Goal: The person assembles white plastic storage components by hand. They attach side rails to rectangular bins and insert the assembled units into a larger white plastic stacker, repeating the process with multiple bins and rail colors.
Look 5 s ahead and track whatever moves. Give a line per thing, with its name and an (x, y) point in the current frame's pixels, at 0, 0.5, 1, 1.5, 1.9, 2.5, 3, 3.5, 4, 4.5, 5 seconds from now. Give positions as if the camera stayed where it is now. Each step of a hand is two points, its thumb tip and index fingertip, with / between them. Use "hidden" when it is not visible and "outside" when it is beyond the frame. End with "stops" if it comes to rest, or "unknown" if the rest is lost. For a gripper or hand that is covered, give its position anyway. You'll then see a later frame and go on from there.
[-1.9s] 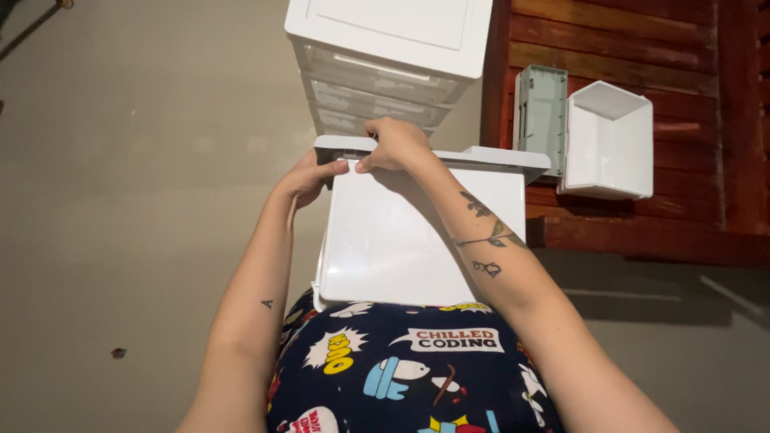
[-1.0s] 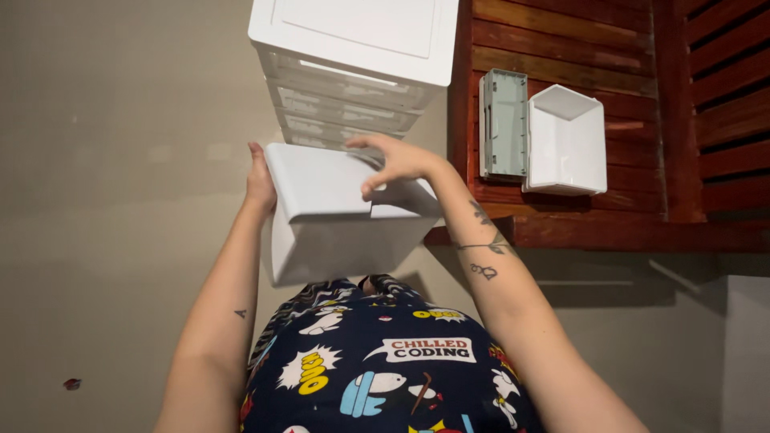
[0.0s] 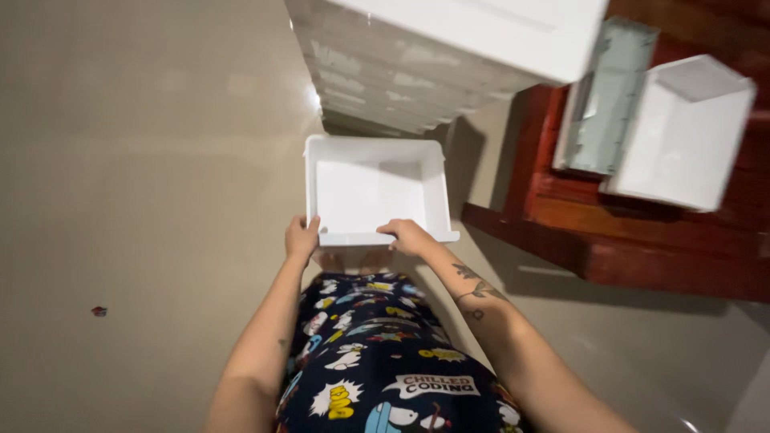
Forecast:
white drawer with light grey front: (377, 192) (382, 217) (367, 212) (368, 202) (370, 198) (368, 196) (371, 194) (371, 189) (372, 176) (376, 185) (377, 192)
left hand: (318, 212)/(307, 216) (321, 229)/(307, 230) (307, 225)/(292, 199) (312, 215)/(294, 177) (318, 210)/(298, 170) (310, 203)/(301, 163) (312, 193)/(304, 152) (313, 186)/(301, 145) (393, 177)/(398, 143) (415, 182)/(411, 137) (411, 190)/(406, 144)
right hand: (391, 247)/(379, 230) (382, 276)/(379, 260) (429, 226)/(438, 203) (433, 214)/(442, 197) (431, 213)/(441, 196) (434, 209)/(439, 195) (435, 207)/(446, 189) (438, 197)/(448, 175) (443, 188)/(452, 173) (441, 194)/(450, 176) (444, 173)/(457, 157)

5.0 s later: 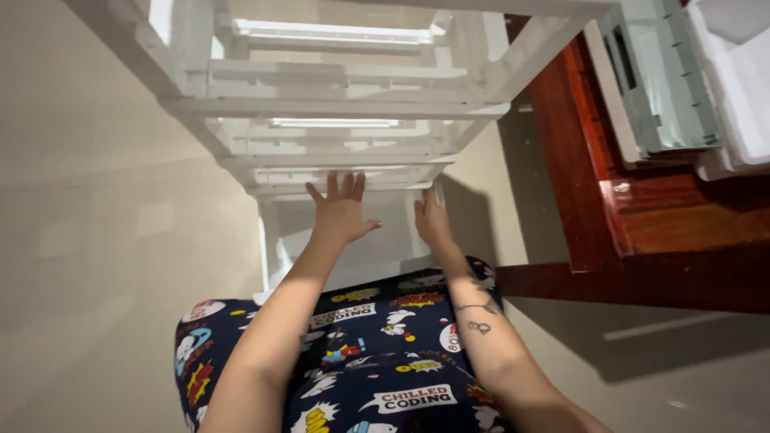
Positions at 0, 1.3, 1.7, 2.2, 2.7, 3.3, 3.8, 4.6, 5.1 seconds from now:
white drawer with light grey front: (346, 241) (338, 224) (339, 223) (341, 210) (331, 211) (331, 226) (343, 225) (337, 222) (337, 222)
left hand: (377, 226)/(358, 177) (342, 266)/(338, 220) (325, 226)/(327, 196) (331, 261)/(324, 219) (337, 237)/(340, 198) (343, 256)/(326, 207) (341, 252)/(341, 210) (422, 293)/(418, 220) (534, 301)/(513, 249)
right hand: (416, 202)/(425, 181) (365, 219)/(376, 181) (362, 253)/(357, 191) (370, 213)/(361, 189) (373, 215)/(354, 188) (391, 229)/(401, 214) (358, 241)/(355, 209) (445, 294)/(449, 234) (586, 304)/(604, 268)

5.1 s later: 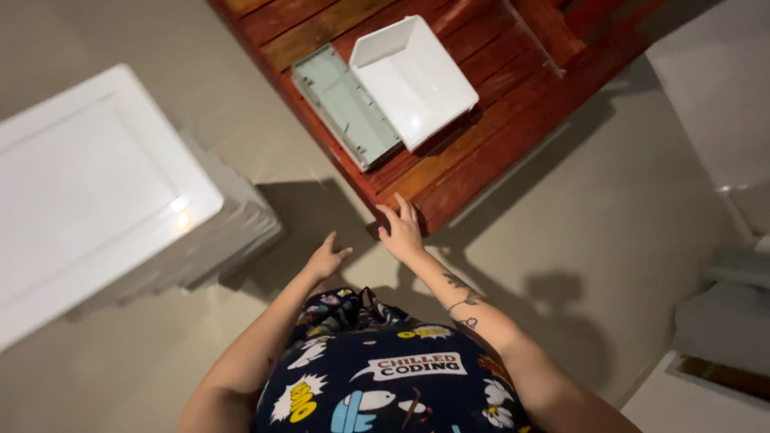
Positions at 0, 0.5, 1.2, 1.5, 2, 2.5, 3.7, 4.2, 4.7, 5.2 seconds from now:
white plastic bin: (414, 81) (414, 81) (381, 117) (381, 129) (376, 135) (404, 124) (359, 189) (340, 226) (299, 196) (272, 240)
pale green drawer front panel: (345, 107) (345, 107) (324, 139) (326, 142) (325, 149) (326, 145) (240, 301) outside outside outside
left hand: (357, 246)/(337, 222) (343, 200)/(340, 205) (339, 192)/(324, 196) (342, 193)/(328, 197) (333, 201)/(319, 197) (326, 194)/(318, 190) (280, 341)/(246, 318) outside/(236, 431) (274, 417)/(302, 414) (304, 410)/(309, 397)
right hand: (382, 230)/(380, 207) (385, 207)/(385, 191) (401, 190)/(404, 180) (412, 188)/(426, 184) (407, 197)/(409, 196) (405, 204)/(408, 200) (405, 277)/(395, 264) (412, 287)/(398, 281) (402, 268)/(390, 267) (397, 311)/(388, 304)

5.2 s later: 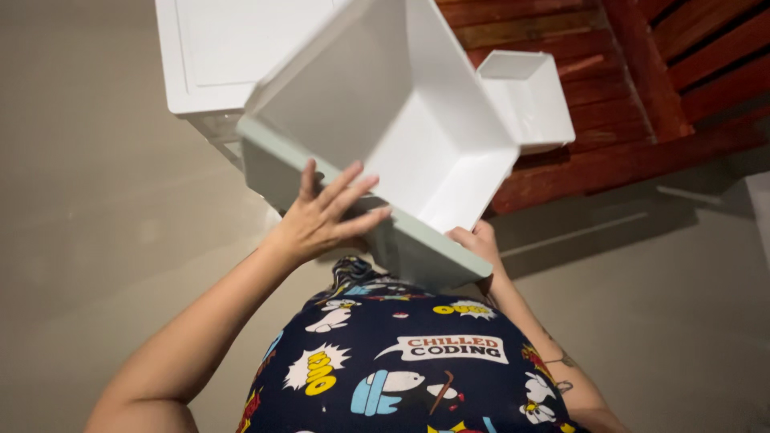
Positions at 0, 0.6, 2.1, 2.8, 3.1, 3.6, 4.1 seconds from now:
white plastic bin: (385, 120) (321, 140) (387, 135) (371, 132) (370, 126) (347, 143) (327, 144)
pale green drawer front panel: (361, 210) (316, 229) (315, 224) (314, 230) (313, 230) (312, 230) (307, 237)
left hand: (362, 240)/(382, 212) (330, 249)/(339, 244) (260, 294)/(162, 230) (170, 270)/(211, 222) (174, 273)/(207, 220) (163, 273)/(202, 227) (153, 275)/(199, 237)
right hand: (452, 230)/(444, 226) (445, 225)/(446, 230) (467, 218)/(472, 206) (461, 223)/(463, 206) (459, 213)/(464, 207) (457, 225)/(464, 211) (443, 233)/(449, 218)

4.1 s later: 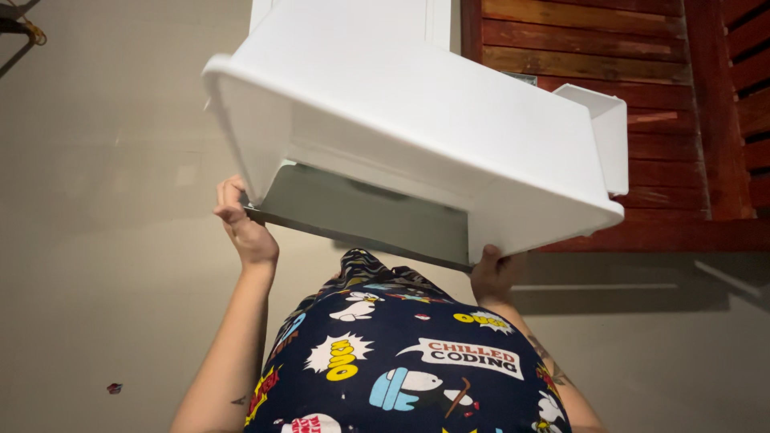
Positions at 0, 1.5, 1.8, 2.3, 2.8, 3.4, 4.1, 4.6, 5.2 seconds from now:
white plastic bin: (407, 132) hidden (395, 236) (383, 221) (389, 228) (387, 228) (411, 238) (401, 230) (372, 220)
pale green drawer front panel: (361, 216) (384, 221) (400, 156) (395, 133) (398, 144) (393, 150) (420, 161) (414, 154) (372, 234)
left hand: (218, 213)/(260, 188) (267, 137)/(279, 168) (239, 74)/(288, 110) (312, 137)/(305, 117) (322, 153)/(312, 129) (326, 154)/(319, 136) (350, 177)/(344, 148) (286, 148)/(327, 152) (274, 161)/(327, 178)
right hand: (489, 249)/(496, 235) (512, 176)/(503, 161) (525, 129)/(506, 129) (499, 162)/(482, 161) (481, 169)/(487, 158) (470, 184)/(481, 167) (355, 176)/(363, 153) (347, 163)/(357, 141) (409, 235)/(396, 211)

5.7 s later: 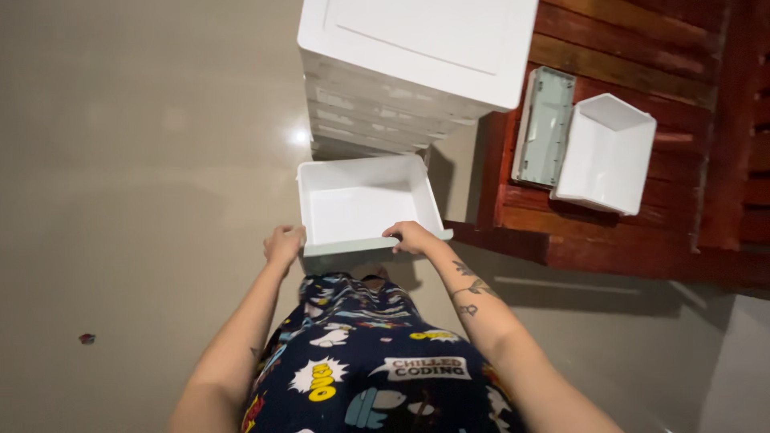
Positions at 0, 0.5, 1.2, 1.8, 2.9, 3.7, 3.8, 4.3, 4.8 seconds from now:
pale green drawer front panel: (377, 243) (361, 241) (361, 234) (365, 240) (364, 224) (348, 192) (346, 188) (346, 188) hidden
left hand: (306, 225)/(289, 224) (318, 221)/(294, 228) (319, 206)/(299, 205) (326, 212)/(307, 196) (283, 216)/(308, 215) (317, 222)/(343, 228) (333, 228)/(359, 235) (451, 229)/(466, 245) (499, 244)/(504, 255)
right hand: (394, 255)/(384, 236) (374, 244)/(366, 227) (373, 235)/(370, 221) (420, 217)/(429, 197) (433, 200)/(420, 199) (420, 218)/(392, 221) (414, 228)/(389, 232) (492, 258)/(474, 254) (552, 258)/(546, 261)

